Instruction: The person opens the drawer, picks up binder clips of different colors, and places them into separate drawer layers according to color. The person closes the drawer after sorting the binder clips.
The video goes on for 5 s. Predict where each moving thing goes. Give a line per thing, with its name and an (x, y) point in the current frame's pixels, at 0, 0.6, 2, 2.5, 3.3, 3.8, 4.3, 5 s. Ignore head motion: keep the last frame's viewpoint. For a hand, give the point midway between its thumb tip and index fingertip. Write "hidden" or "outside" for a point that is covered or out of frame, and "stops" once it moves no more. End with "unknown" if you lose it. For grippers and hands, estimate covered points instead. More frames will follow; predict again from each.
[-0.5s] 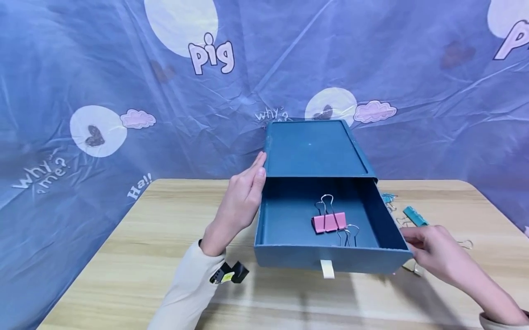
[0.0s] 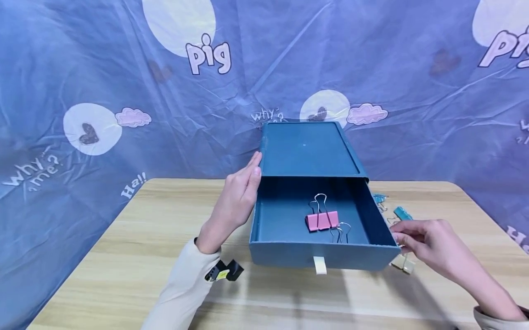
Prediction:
pink binder clip: hidden (404, 227) (352, 196) (303, 218) (293, 227) (294, 232) stops
right hand: (401, 239) (421, 213) (370, 175) (305, 203) (297, 216) unknown

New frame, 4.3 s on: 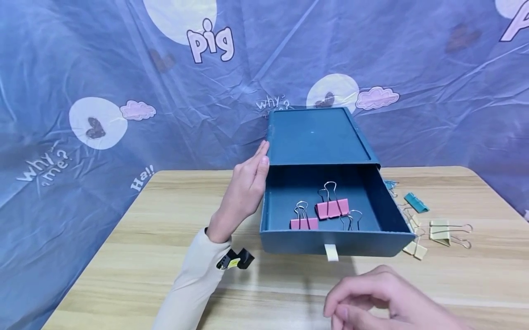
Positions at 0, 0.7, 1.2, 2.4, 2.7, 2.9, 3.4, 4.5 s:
dark teal drawer with cream pull tab: (335, 242) (335, 242) (334, 238) (332, 219) (331, 218) (331, 217) (328, 207) (322, 183)
right hand: (348, 314) (323, 271) (323, 260) (324, 234) (322, 231) (321, 231) (317, 220) (311, 190)

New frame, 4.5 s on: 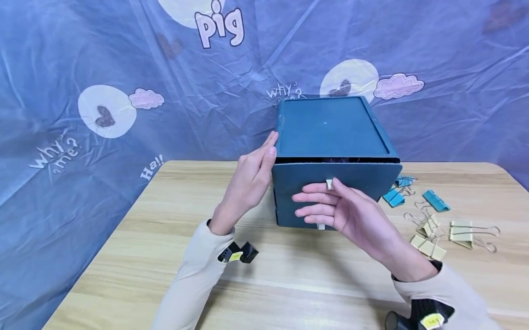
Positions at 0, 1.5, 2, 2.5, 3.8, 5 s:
dark teal drawer with cream pull tab: (302, 216) (302, 216) (302, 216) (326, 194) (334, 240) (333, 267)
right hand: (323, 186) (301, 213) (314, 208) (316, 203) (317, 260) (316, 294)

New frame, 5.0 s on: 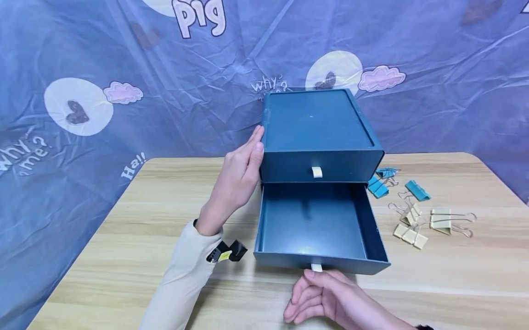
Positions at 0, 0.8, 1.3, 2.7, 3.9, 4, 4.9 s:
pale yellow binder clip: (410, 237) (410, 237) (410, 237) hidden (411, 237) (411, 237) (412, 248)
right hand: (304, 288) (316, 293) (313, 293) (407, 252) (425, 220) (424, 220) (423, 231)

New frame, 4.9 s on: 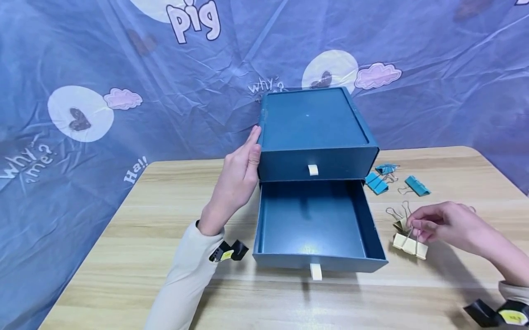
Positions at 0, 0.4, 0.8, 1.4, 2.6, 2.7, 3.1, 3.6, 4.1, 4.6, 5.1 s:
pale yellow binder clip: (410, 246) (408, 244) (414, 227) (395, 218) (337, 220) (335, 220) stops
right hand: (422, 228) (425, 227) (434, 210) (424, 196) (340, 205) (339, 207) (336, 205) (336, 200) stops

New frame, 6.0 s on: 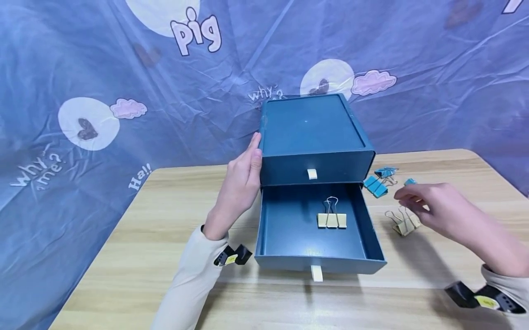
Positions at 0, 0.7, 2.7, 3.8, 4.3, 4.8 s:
pale yellow binder clip: (407, 224) (402, 228) hidden (285, 224) (285, 230) (281, 228)
right hand: (411, 205) (403, 216) unknown

